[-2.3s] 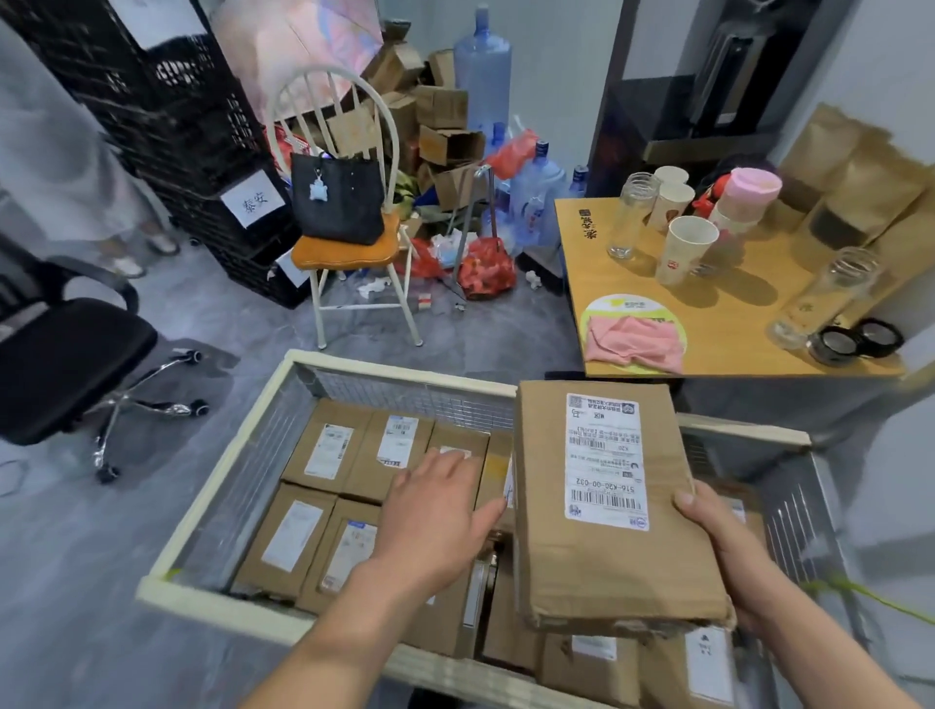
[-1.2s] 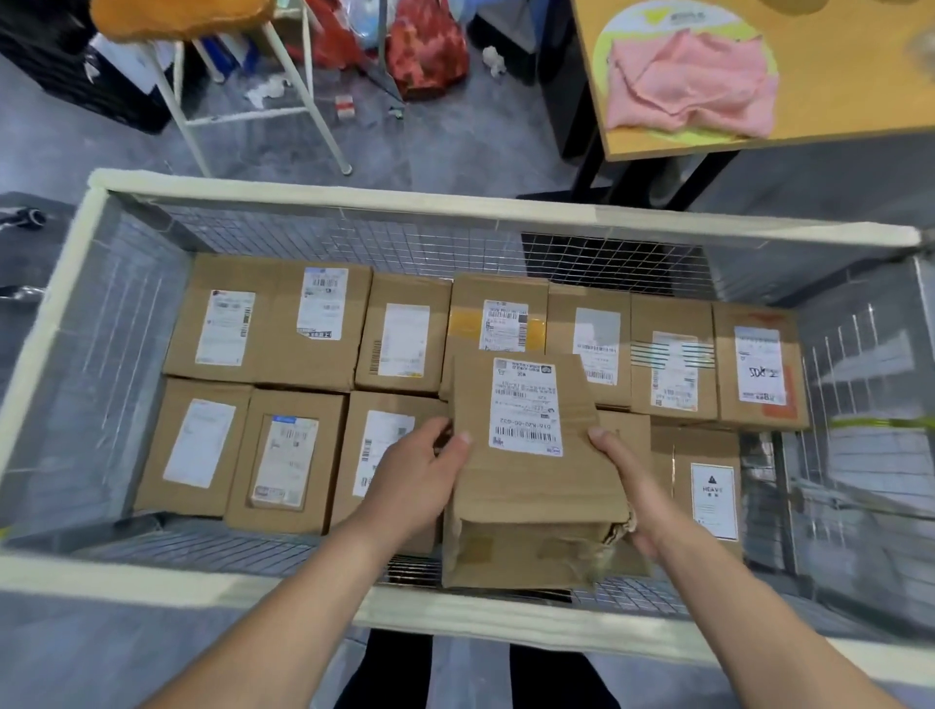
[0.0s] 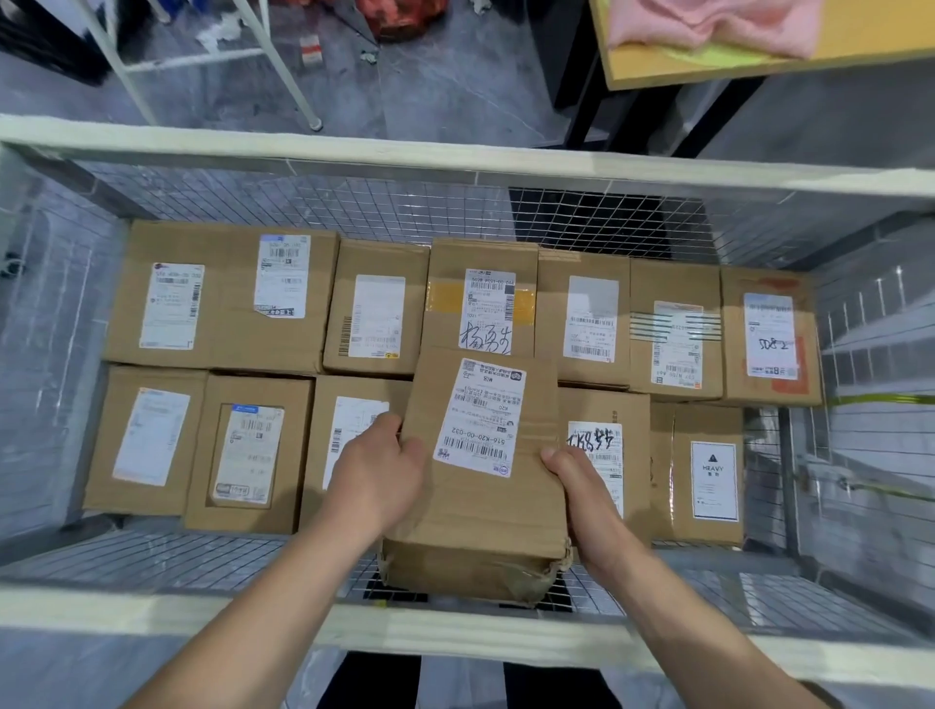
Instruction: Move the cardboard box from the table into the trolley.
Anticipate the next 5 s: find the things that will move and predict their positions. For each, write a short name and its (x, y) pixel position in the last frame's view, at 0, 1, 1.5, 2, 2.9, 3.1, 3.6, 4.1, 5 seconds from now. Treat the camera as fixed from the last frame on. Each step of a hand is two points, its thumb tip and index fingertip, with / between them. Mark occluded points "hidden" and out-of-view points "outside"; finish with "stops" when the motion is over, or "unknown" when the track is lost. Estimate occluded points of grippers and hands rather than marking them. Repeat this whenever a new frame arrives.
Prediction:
cardboard box with white label: (479, 468) (488, 465) (483, 465) (484, 462) (525, 621) (525, 621) (525, 621) (525, 621) hidden
left hand: (407, 433)/(414, 444) (432, 483)/(441, 446) (426, 469)/(434, 463) (419, 459)/(427, 422) (660, 491)/(633, 367) outside unknown
right hand: (543, 450)/(530, 456) (531, 450)/(522, 451) (525, 456)/(530, 456) (526, 448)/(538, 446) (744, 501)/(762, 458) outside unknown

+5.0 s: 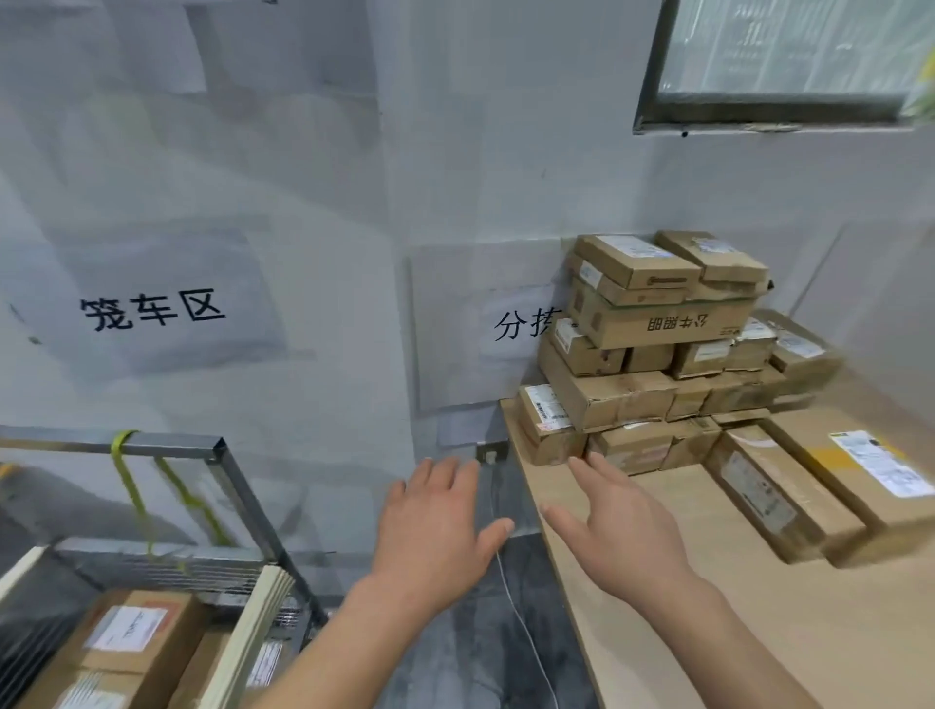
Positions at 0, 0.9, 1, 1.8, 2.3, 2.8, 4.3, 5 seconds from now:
narrow cardboard box with white lettering: (779, 494) (779, 494) (779, 494) (779, 494) (779, 494) (781, 491) (773, 544) (750, 555)
left hand: (510, 513)/(476, 452) (631, 467)/(624, 422) (654, 470)/(644, 428) (797, 488)/(772, 454) (787, 486)/(774, 464) (770, 467)/(758, 445) (783, 477)/(779, 464) (750, 484)/(739, 459)
right hand: (545, 493)/(571, 446) (663, 466)/(698, 477) (688, 473)/(725, 487) (837, 521)/(859, 536) (820, 522)/(839, 542) (798, 501)/(827, 508) (780, 552)/(820, 548) (762, 555)/(803, 530)

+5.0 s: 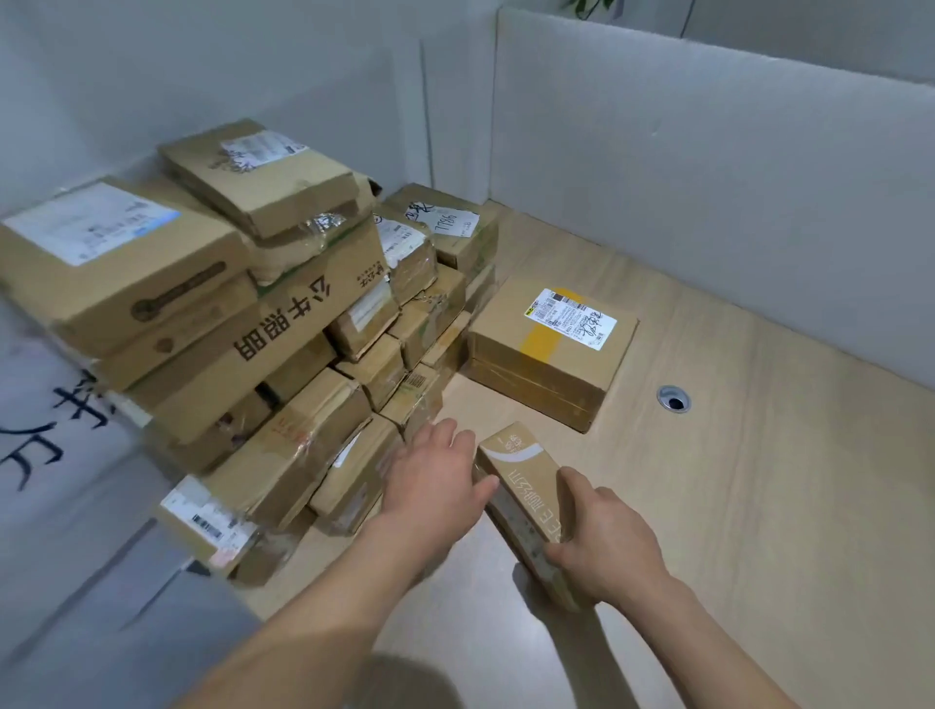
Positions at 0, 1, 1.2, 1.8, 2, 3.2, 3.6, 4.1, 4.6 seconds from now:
narrow cardboard box with white lettering: (529, 507) outside outside hidden hidden outside outside outside outside
left hand: (495, 468)/(470, 430) outside outside unknown
right hand: (543, 538)/(559, 466) outside outside unknown

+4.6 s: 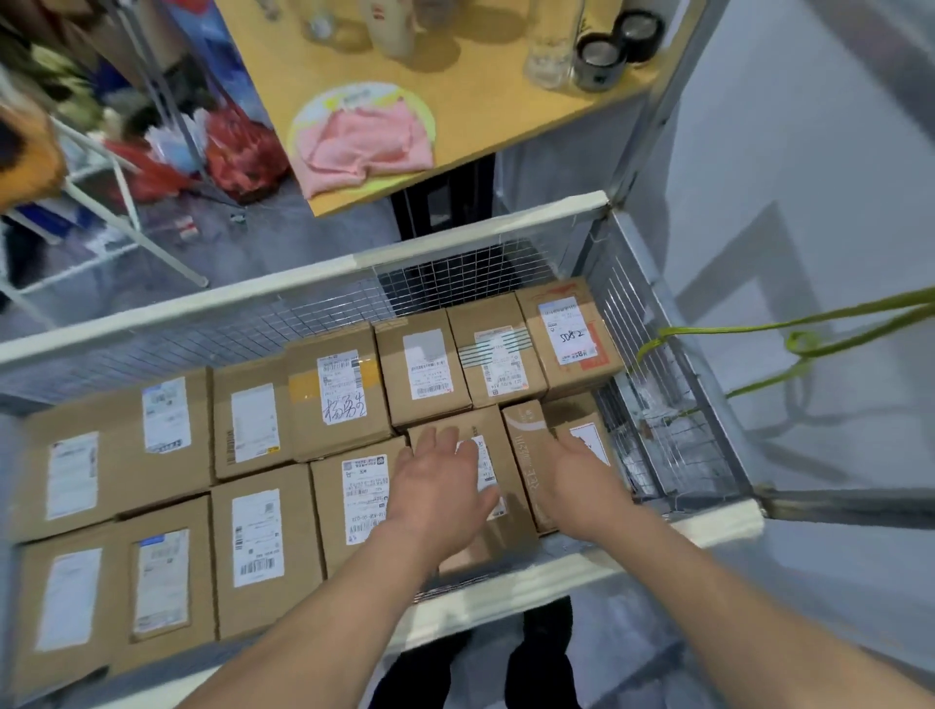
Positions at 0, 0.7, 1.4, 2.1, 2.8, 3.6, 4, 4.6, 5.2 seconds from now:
left hand: (495, 478)/(469, 441) outside/(918, 534) unknown
right hand: (547, 487)/(534, 431) outside unknown

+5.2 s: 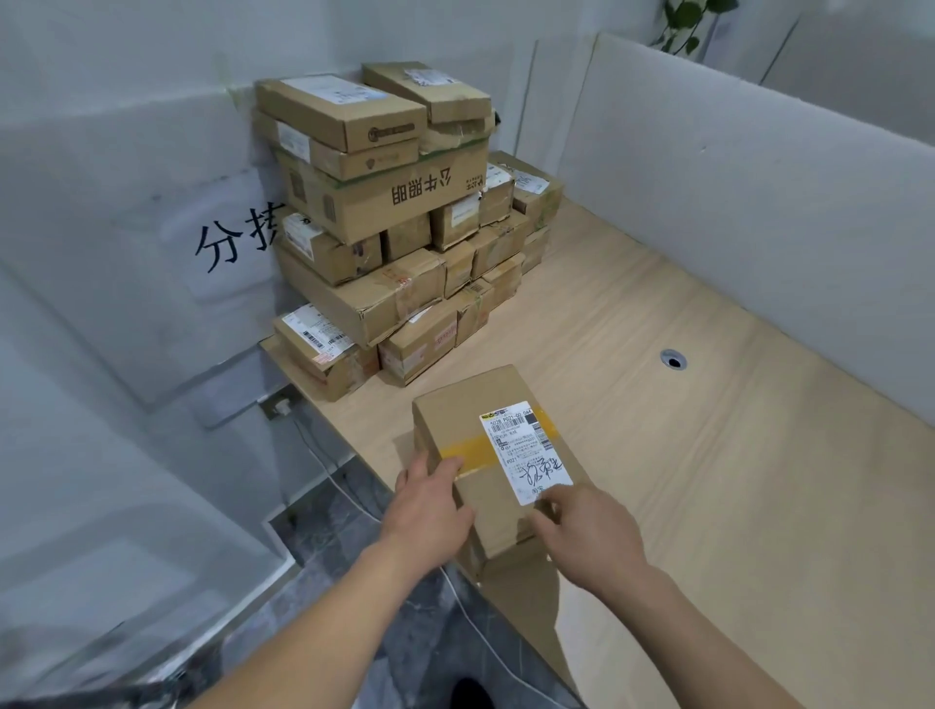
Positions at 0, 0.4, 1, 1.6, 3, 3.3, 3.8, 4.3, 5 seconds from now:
cardboard box with yellow tape: (497, 465) (497, 466) (450, 506) outside outside outside outside outside outside
left hand: (471, 500)/(461, 449) (469, 497)/(451, 442) (425, 525)/(382, 515) outside outside outside outside outside outside
right hand: (534, 507)/(540, 511) (541, 443)/(560, 415) (486, 490)/(495, 474) outside outside outside outside outside outside

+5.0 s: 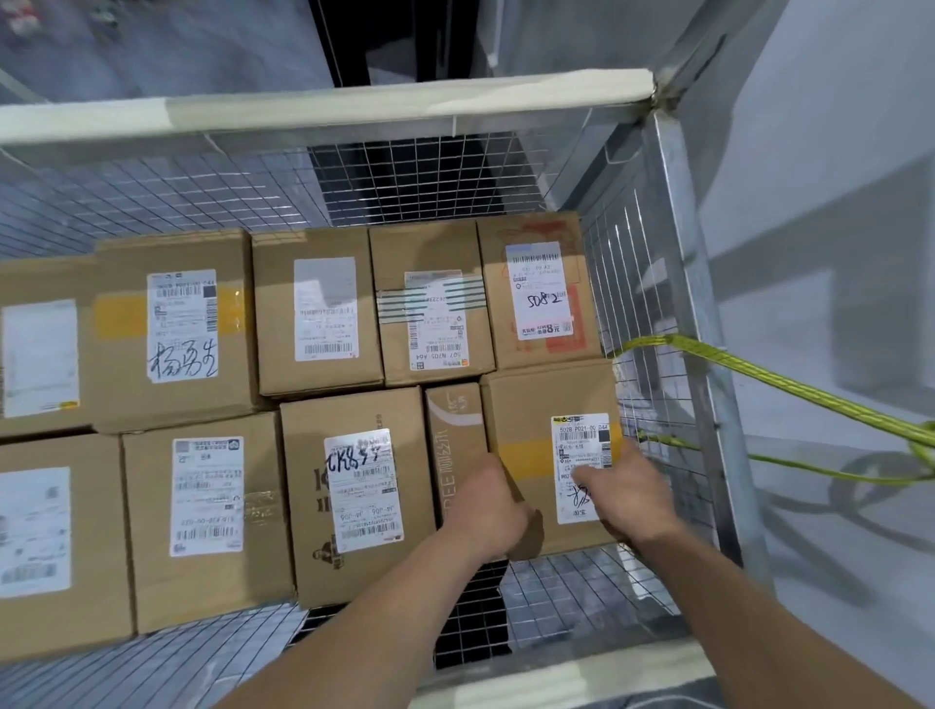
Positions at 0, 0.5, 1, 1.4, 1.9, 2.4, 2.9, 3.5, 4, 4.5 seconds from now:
left hand: (531, 505)/(511, 471) (527, 497)/(504, 443) (511, 517)/(501, 470) (508, 538)/(500, 473) outside/(626, 480) unknown
right hand: (582, 471)/(604, 459) (573, 469)/(608, 429) (566, 485)/(593, 444) (560, 513)/(581, 458) outside/(911, 484) unknown

